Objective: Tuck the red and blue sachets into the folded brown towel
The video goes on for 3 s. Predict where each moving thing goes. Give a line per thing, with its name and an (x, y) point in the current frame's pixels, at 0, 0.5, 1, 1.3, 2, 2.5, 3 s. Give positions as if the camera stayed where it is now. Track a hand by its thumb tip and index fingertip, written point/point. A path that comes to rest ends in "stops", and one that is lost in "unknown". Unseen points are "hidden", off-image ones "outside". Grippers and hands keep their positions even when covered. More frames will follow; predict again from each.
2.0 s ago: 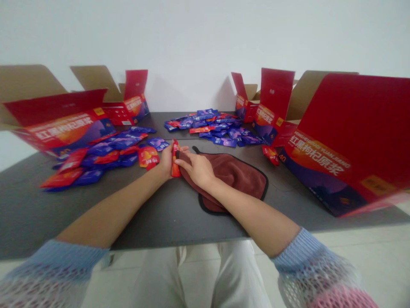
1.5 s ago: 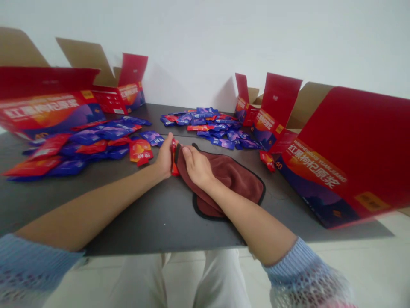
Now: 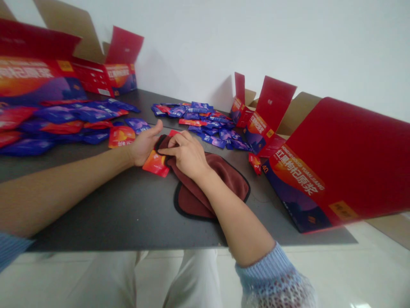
brown towel with grey underside: (210, 183) (207, 184) (206, 184) (205, 186) (208, 186) (201, 163) (206, 178)
red sachet: (158, 162) (163, 160) (156, 144) (161, 149) (166, 156) (170, 159) hidden
left hand: (164, 124)/(175, 142) (169, 137)/(172, 144) (156, 125)/(152, 136) (175, 139)/(165, 147) (169, 134)/(183, 141) (172, 136)/(185, 143) unknown
right hand: (170, 151)/(159, 153) (179, 147)/(169, 145) (162, 177)/(151, 187) (172, 152)/(163, 164) (171, 155)/(180, 142) (206, 124)/(210, 122) (164, 160)/(172, 149)

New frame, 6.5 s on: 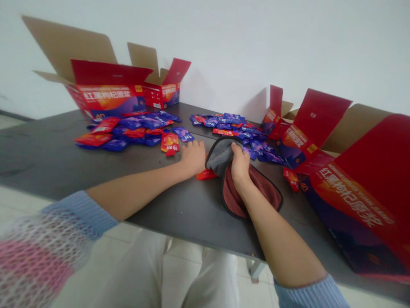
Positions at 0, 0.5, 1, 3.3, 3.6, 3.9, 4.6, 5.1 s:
brown towel with grey underside: (240, 180) (236, 186) (245, 189) (243, 192) (243, 188) (243, 171) (246, 175) (247, 175)
red sachet: (206, 174) (202, 158) (202, 158) (141, 116) stops
red sachet: (224, 133) (224, 133) (224, 133) (229, 132) (226, 138) (217, 156) (210, 170) (219, 157)
left hand: (206, 156)/(201, 146) (198, 150)/(198, 143) (203, 153)/(193, 144) (216, 137)/(217, 132) (214, 138)/(208, 135) (208, 158)/(204, 152) (219, 186)/(212, 176) (216, 190)/(204, 187)
right hand: (233, 142)/(228, 145) (196, 171)/(200, 173) (201, 177)/(206, 176) (200, 174)/(205, 170) (203, 162)/(209, 163) (252, 137)/(243, 144) (205, 161)/(203, 159) (211, 167)/(209, 177)

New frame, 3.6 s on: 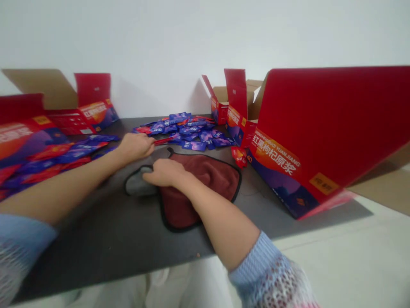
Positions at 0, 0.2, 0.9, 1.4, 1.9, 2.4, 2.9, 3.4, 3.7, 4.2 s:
brown towel with grey underside: (195, 184) (193, 167) (191, 171) (184, 172) (176, 159) (179, 167) (172, 167) (196, 159) (204, 159) (189, 165)
red sachet: (164, 140) (150, 163) (140, 183) (148, 166) (147, 174) (146, 175) (145, 176) (144, 177) (145, 174) (140, 176)
left hand: (154, 144)/(150, 143) (147, 168)/(145, 164) (163, 194)/(158, 186) (159, 200)/(149, 202) (161, 197)/(153, 187) (164, 198)/(164, 196) (165, 200)/(163, 199) (164, 200)/(164, 187) stops
right hand: (134, 176)/(152, 173) (184, 131)/(184, 141) (135, 175)/(144, 172) (138, 180)/(149, 189) (177, 129)/(176, 148) (146, 156)/(151, 167) (128, 184)/(127, 187) (155, 167)/(161, 159) (166, 161)/(171, 155) (144, 177)/(148, 168)

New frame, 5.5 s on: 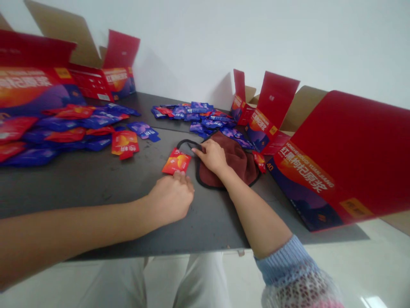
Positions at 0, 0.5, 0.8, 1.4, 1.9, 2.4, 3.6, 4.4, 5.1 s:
brown towel with grey underside: (224, 159) (211, 160) (214, 159) (205, 165) (210, 162) (213, 164) hidden (216, 163) (222, 144)
red sachet: (177, 163) (171, 172) (174, 169) (176, 172) (178, 173) (178, 173) (182, 178) (175, 163) (182, 161)
left hand: (187, 192)/(188, 179) (192, 194)/(191, 187) (192, 192)/(192, 182) (192, 191)/(190, 189) (190, 192)/(187, 190) (191, 191)/(186, 187) (191, 190)/(187, 195) (190, 184)/(187, 188) (188, 173)/(177, 163)
right hand: (190, 148)/(196, 153) (167, 169)/(164, 161) (171, 162)/(173, 149) (172, 167)/(172, 171) (172, 166)/(171, 151) (175, 160)/(175, 152) unknown

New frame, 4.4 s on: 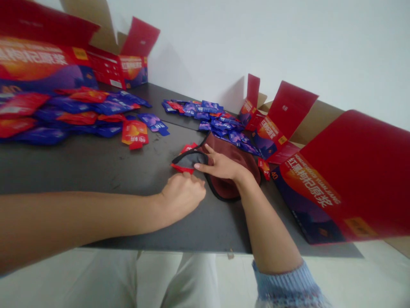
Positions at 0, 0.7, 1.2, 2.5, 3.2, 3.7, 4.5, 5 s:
brown towel with grey underside: (224, 165) (232, 147) (237, 144) (206, 157) (217, 157) (225, 153) (207, 162) (215, 159)
red sachet: (184, 160) (191, 158) (187, 147) hidden (178, 152) (190, 157) hidden hidden
left hand: (198, 183)/(193, 187) (196, 171)/(185, 160) (177, 142)/(182, 149) (188, 146)/(192, 149) (184, 146)/(191, 147) (183, 152)/(190, 154) unknown
right hand: (193, 167)/(192, 163) (246, 130)/(230, 134) (268, 121)/(249, 119) (184, 160)/(180, 144) (203, 148)/(203, 150) (225, 138)/(219, 138) (190, 167)/(168, 161) (194, 162)/(187, 147)

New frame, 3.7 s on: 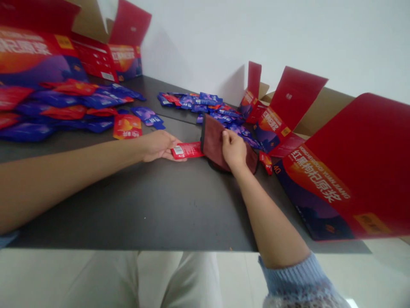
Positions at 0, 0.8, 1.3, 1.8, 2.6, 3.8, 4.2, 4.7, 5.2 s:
brown towel with grey underside: (224, 147) (205, 157) (214, 154) (200, 158) (208, 158) (225, 152) (215, 150) (222, 151) (221, 156)
right hand: (224, 131)/(219, 131) (187, 162)/(164, 157) (192, 157)/(184, 141) (174, 168)/(166, 153) (189, 151)/(181, 151) (218, 133)/(215, 137) (177, 155)/(179, 134) (197, 140)/(190, 136) (197, 142)/(197, 145)

